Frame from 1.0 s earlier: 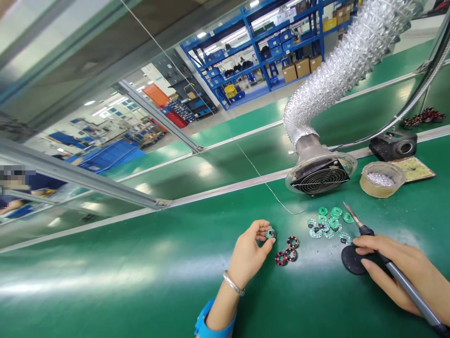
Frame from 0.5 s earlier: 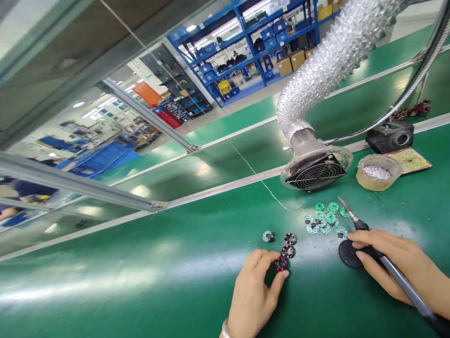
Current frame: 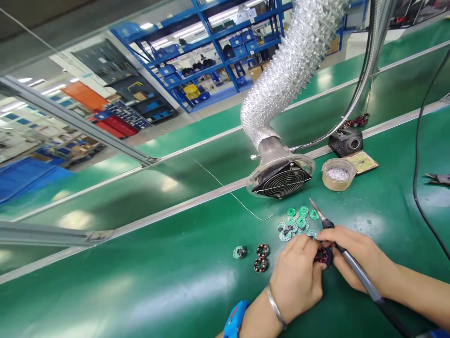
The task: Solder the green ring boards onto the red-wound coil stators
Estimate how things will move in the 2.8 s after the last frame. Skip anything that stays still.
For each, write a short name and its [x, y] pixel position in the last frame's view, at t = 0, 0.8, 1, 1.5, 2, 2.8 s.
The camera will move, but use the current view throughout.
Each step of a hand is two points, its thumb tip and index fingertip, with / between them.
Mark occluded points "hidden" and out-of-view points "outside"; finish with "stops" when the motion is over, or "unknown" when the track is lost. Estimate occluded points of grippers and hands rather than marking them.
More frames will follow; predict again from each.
soldering iron: [347, 253] [344, 258] [345, 258] [339, 259] [343, 256] [343, 267]
green ring circuit board: [285, 234] [285, 234] [285, 234] [285, 234] [287, 237] [310, 254]
left hand: [318, 263]/[325, 250] [309, 265]/[312, 270] [324, 269]/[334, 266] [294, 260]/[307, 264] [284, 242]/[288, 235] [311, 262]/[311, 247]
right hand: [339, 252]/[319, 242] [336, 258]/[316, 248] [334, 259]/[317, 249] [329, 264]/[312, 250] [337, 261]/[315, 245] [330, 268]/[315, 267]

